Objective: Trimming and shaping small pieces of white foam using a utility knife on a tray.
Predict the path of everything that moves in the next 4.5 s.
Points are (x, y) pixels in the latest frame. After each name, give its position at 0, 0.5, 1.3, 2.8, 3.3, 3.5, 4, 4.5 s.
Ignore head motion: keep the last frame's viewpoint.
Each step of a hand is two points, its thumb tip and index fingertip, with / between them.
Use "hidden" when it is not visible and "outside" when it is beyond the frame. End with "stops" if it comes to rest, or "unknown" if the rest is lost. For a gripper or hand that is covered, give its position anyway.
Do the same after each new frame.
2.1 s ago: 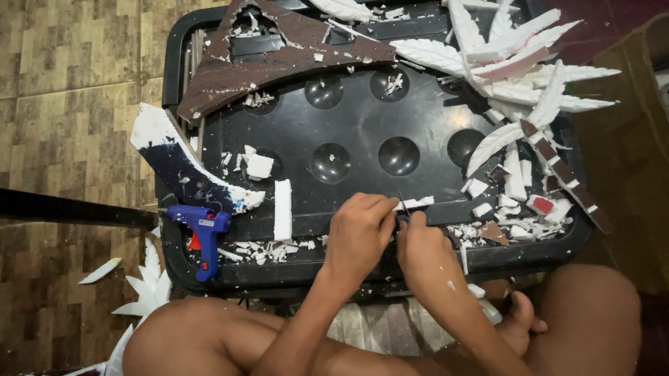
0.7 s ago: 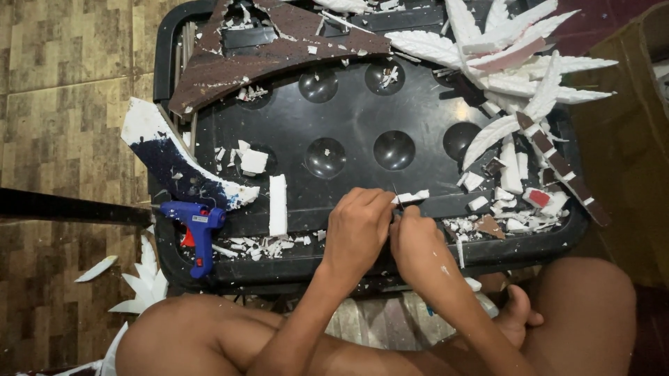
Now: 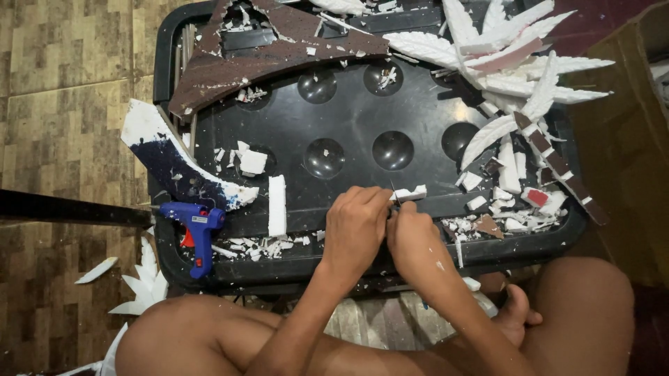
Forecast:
blue utility knife: (396, 204) (396, 204) (398, 211) (397, 205) (396, 214) (400, 219) (410, 222) (404, 236)
small white foam piece with brown face: (395, 195) (395, 195) (394, 195) (391, 196) (386, 192) (379, 189) (376, 208) (387, 222)
left hand: (390, 200)/(393, 194) (390, 200)/(387, 191) (392, 197)/(387, 189) (392, 198)/(391, 190) (386, 196)/(387, 187) (378, 188)/(378, 181) (371, 188)/(385, 202) (388, 191)/(389, 226)
right hand: (391, 218)/(401, 227) (393, 220)/(402, 227) (392, 229)/(404, 236) (396, 219)/(404, 230) (397, 234)/(407, 241) (397, 235)/(409, 241) (393, 232)/(404, 218) (417, 212)/(425, 248)

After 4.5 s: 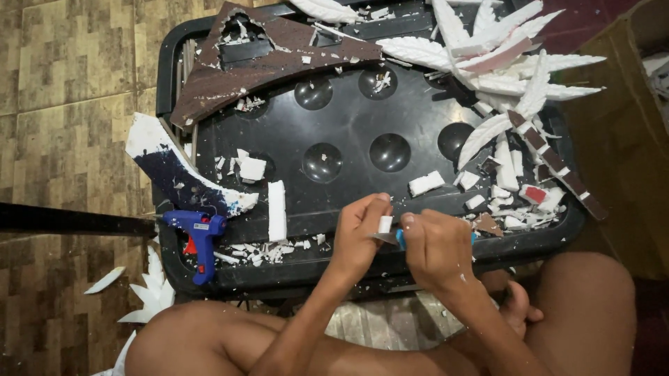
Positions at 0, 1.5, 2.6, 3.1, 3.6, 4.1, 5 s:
blue utility knife: (400, 237) (398, 239) (404, 238) (403, 237) (402, 237) (436, 223) (434, 218)
left hand: (384, 193)/(385, 228) (376, 193)/(383, 233) (370, 192)/(383, 232) (370, 193)/(384, 232) (367, 194)/(381, 229) (370, 197)/(383, 234) (369, 193)/(388, 213)
right hand: (411, 213)/(421, 249) (414, 213)/(414, 251) (419, 213)/(414, 246) (418, 212)/(416, 248) (416, 212)/(413, 244) (439, 202)/(423, 233) (399, 223)/(398, 193)

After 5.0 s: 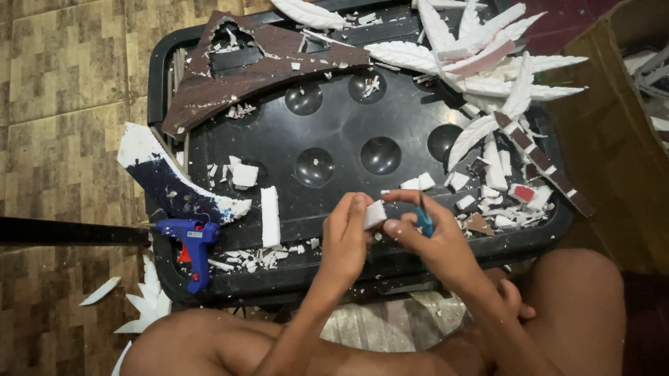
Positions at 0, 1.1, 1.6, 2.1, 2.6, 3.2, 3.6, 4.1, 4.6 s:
blue utility knife: (423, 218) (395, 216) (387, 217) (386, 216) stops
small white foam piece with brown face: (374, 214) (360, 190) (363, 188) stops
left hand: (359, 196)/(378, 215) (353, 203)/(355, 189) (349, 202)/(355, 184) stops
right hand: (388, 225)/(388, 195) (390, 226)/(399, 240) (385, 226)/(395, 240) (384, 227)/(394, 238) (382, 230)/(394, 240) (379, 228)/(391, 238) (378, 226)/(389, 236) stops

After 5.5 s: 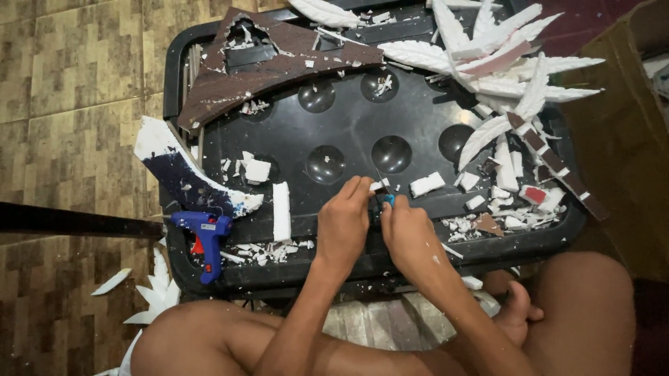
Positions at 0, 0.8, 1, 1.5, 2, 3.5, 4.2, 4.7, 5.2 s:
blue utility knife: (388, 200) (387, 201) (390, 206) (394, 214) (388, 204) (398, 203) (390, 205) (398, 221) (391, 201)
right hand: (387, 206)/(396, 217) (386, 211)/(395, 222) (387, 216)/(396, 227) (390, 227)/(399, 238) (387, 212)/(394, 223) (397, 214)/(405, 223) (388, 216)/(397, 225) (395, 233)/(405, 241) (387, 209)/(398, 219)

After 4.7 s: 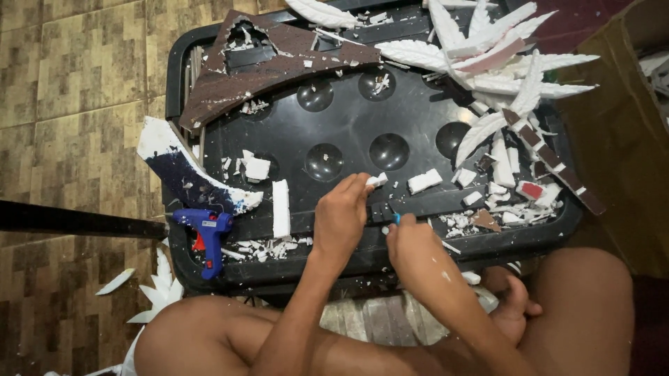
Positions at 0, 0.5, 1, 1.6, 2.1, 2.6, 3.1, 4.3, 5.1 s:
blue utility knife: (396, 217) (388, 198) (386, 199) (389, 208) (396, 213) (384, 195) (385, 205) (393, 213) (453, 198)
right hand: (393, 229)/(403, 238) (385, 206)/(396, 215) (383, 208)/(394, 217) (387, 221)/(398, 229) (391, 224)/(401, 234) (382, 202)/(390, 213) (383, 217)/(393, 224) (391, 225)/(401, 233) (427, 189)/(430, 186)

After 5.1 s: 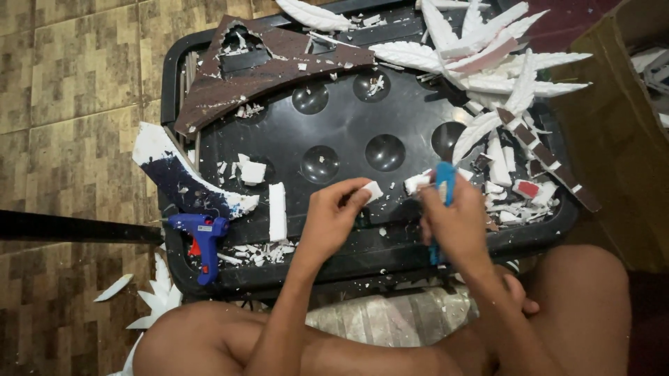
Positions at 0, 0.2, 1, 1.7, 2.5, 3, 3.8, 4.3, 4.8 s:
blue utility knife: (443, 198) (445, 191) (426, 208) (417, 212) (403, 225) (399, 216) (387, 213) stops
small white foam piece with brown face: (371, 191) (369, 191) (382, 198) (384, 201) (385, 193) (363, 198) (371, 203) stops
left hand: (369, 193)/(372, 186) (373, 199)/(371, 186) (390, 215)/(382, 191) (372, 189)/(383, 188) (377, 197)/(384, 192) (363, 196)/(361, 190) (374, 209)/(367, 197) stops
right hand: (418, 190)/(420, 187) (419, 189)/(445, 168) (401, 200)/(399, 200) (403, 200)/(396, 206) (385, 215)/(382, 218) (392, 222)/(395, 239) (385, 226)/(396, 230) stops

